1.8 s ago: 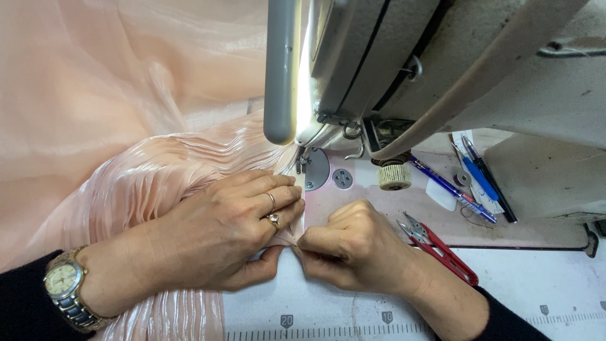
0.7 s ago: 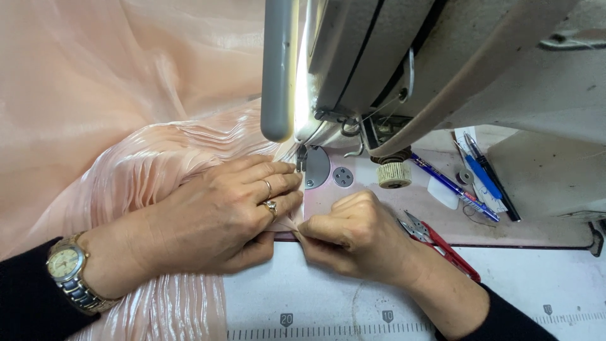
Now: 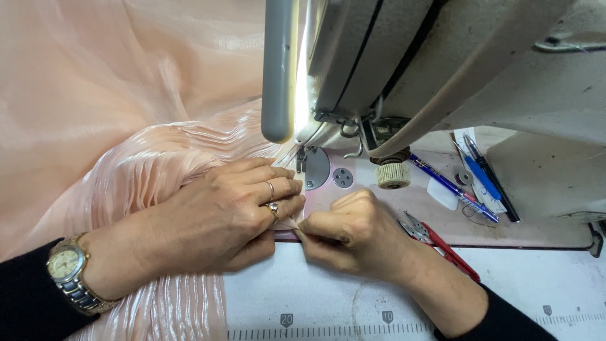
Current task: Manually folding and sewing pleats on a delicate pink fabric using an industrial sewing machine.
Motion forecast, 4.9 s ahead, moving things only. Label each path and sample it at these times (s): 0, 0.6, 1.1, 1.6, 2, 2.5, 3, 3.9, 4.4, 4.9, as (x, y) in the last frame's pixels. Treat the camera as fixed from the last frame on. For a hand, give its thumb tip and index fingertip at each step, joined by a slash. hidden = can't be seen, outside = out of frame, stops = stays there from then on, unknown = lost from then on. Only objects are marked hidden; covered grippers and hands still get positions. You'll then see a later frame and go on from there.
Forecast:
sheer pink pleated fabric: (161, 146) (158, 142) (140, 150) (116, 138) (122, 151) (126, 153) (130, 153) (139, 159) (141, 169) (144, 170)
left hand: (275, 231)/(301, 204) (301, 233)/(301, 199) (279, 220)/(281, 206) (238, 177)/(232, 181) (235, 196)/(263, 186) (284, 222)/(265, 203) (284, 215)/(263, 204) (283, 247)/(276, 228) (282, 251)/(259, 247) (299, 252)/(265, 259)
right hand: (296, 230)/(329, 243) (299, 217)/(330, 231) (300, 221)/(317, 232) (295, 220)/(322, 232) (297, 218)/(328, 231) (296, 219)/(332, 231) (298, 219)/(333, 231) (294, 221)/(301, 221) (298, 231)/(296, 218) (305, 243)/(330, 270)

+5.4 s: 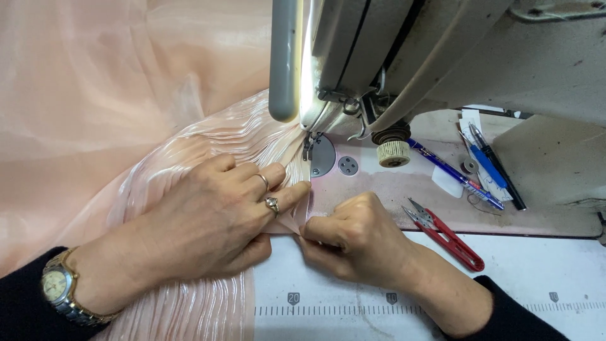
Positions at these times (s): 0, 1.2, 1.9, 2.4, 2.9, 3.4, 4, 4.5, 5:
sheer pink pleated fabric: (166, 150) (173, 141) (177, 138) stops
left hand: (270, 238)/(303, 185) (278, 228)/(308, 169) (281, 224)/(310, 165) (280, 226)/(309, 170) (283, 226)/(309, 169) (303, 225)/(295, 193) (292, 234)/(301, 202) (286, 237)/(300, 196) (287, 234)/(299, 198)

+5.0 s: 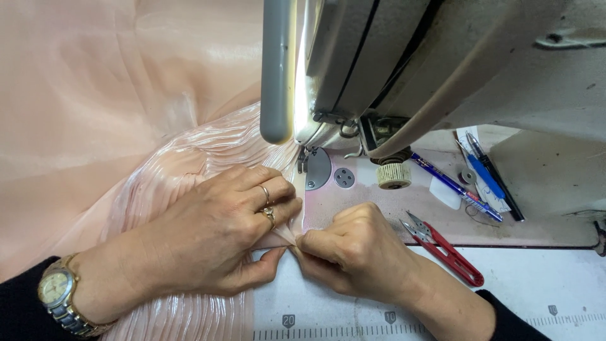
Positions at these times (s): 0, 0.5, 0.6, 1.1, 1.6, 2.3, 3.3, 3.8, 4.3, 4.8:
left hand: (281, 254)/(294, 216) (281, 250)/(290, 217) (281, 249)/(290, 218) (279, 250)/(293, 217) (280, 247)/(288, 221) (280, 241)/(294, 212) (297, 237)/(298, 199) (294, 236)/(297, 203) stops
right hand: (293, 245)/(334, 261) (293, 246)/(333, 261) (293, 246)/(331, 258) (292, 246)/(332, 259) (294, 245)/(328, 257) (296, 237)/(331, 252) (299, 225)/(331, 244) (298, 226)/(331, 243) (298, 226)/(337, 243) (297, 228)/(331, 245)

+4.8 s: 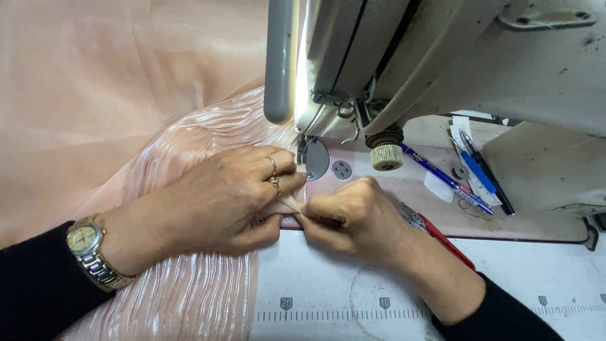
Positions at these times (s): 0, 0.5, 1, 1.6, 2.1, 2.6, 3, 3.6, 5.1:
sheer pink pleated fabric: (166, 135) (167, 135) (167, 133) (167, 131) (169, 127) (168, 127) (169, 127) (170, 125) (169, 121)
left hand: (297, 222)/(295, 192) (299, 223)/(294, 193) (298, 221)/(292, 192) (297, 220)/(295, 190) (295, 209)/(297, 179) (299, 216)/(298, 178) (296, 216)/(289, 186) (298, 215)/(293, 186) (283, 191)/(284, 185)
right hand: (296, 214)/(328, 230) (297, 215)/(332, 227) (296, 213)/(331, 229) (297, 212)/(335, 227) (297, 206)/(329, 219) (296, 206)/(324, 223) (296, 205)/(327, 224) (300, 204)/(332, 225) (298, 197)/(325, 212)

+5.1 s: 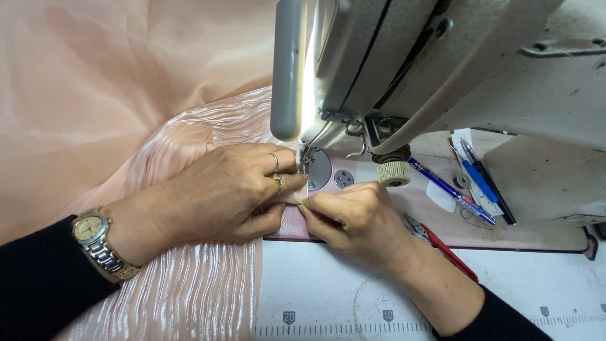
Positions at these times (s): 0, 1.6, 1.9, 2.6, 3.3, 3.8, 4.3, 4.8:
sheer pink pleated fabric: (170, 133) (97, 169) (108, 144) (134, 140) (122, 136) (125, 140) (129, 142) (132, 139)
right hand: (300, 209)/(328, 224) (305, 200)/(313, 209) (305, 203)/(312, 210) (312, 210)/(322, 214) (315, 202)/(308, 201) (315, 201)/(300, 195) (310, 211)/(298, 205) (302, 216)/(295, 208)

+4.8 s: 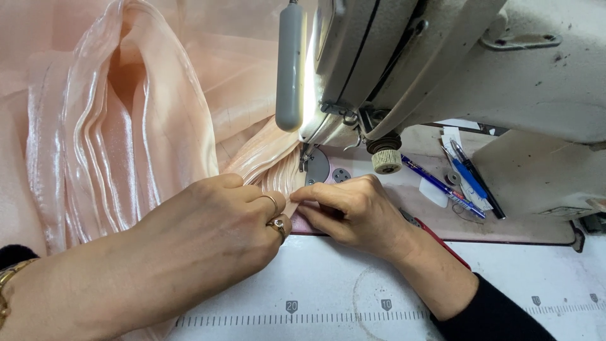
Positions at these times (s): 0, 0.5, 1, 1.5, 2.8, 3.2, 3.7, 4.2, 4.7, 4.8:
sheer pink pleated fabric: (142, 133) (141, 133) (147, 136) (153, 142) (153, 147) (151, 145) (145, 144) stops
left hand: (255, 224)/(252, 245) (237, 227)/(242, 242) (266, 202)/(258, 212) (295, 213)/(253, 211) (286, 208)/(286, 200) (283, 201)/(283, 191) (301, 223)/(265, 200) (293, 198)/(269, 200) (286, 186)/(255, 206) (291, 186)/(252, 210)
right hand: (301, 206)/(294, 199) (303, 205)/(300, 203) (310, 203)/(312, 203) (313, 203)/(317, 205) (306, 205)/(312, 205) (314, 199)/(317, 202) (313, 194)/(318, 200) (314, 195)/(320, 201) stops

